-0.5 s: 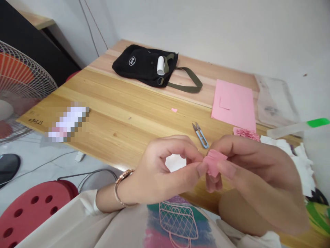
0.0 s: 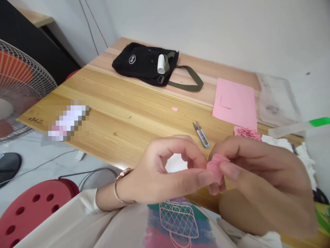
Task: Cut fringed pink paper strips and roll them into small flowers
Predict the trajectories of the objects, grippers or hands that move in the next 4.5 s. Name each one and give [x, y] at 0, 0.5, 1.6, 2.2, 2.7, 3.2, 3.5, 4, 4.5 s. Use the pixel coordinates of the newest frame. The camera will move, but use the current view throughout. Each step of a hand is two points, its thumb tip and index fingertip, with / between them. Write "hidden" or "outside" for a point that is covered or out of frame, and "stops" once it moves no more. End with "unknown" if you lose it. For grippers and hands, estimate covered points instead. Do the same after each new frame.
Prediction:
left hand: [217, 178]/[206, 177] [211, 167]/[211, 173] [212, 172]/[206, 175] [219, 173]/[201, 176] [210, 175]/[202, 175] [209, 173]/[211, 176] [218, 177]/[209, 177] [216, 173]/[209, 174] [210, 177]/[209, 174]
right hand: [211, 162]/[217, 182] [208, 163]/[217, 180] [210, 165]/[212, 175] [210, 166]/[211, 174] [210, 165]/[214, 175] [212, 165]/[219, 178] [213, 165]/[218, 176] [214, 166]/[217, 179] [215, 169]/[220, 180]

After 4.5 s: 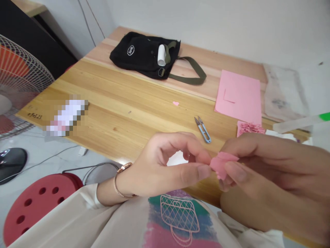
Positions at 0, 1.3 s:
left hand: [214, 173]/[213, 170] [224, 177]/[214, 174]

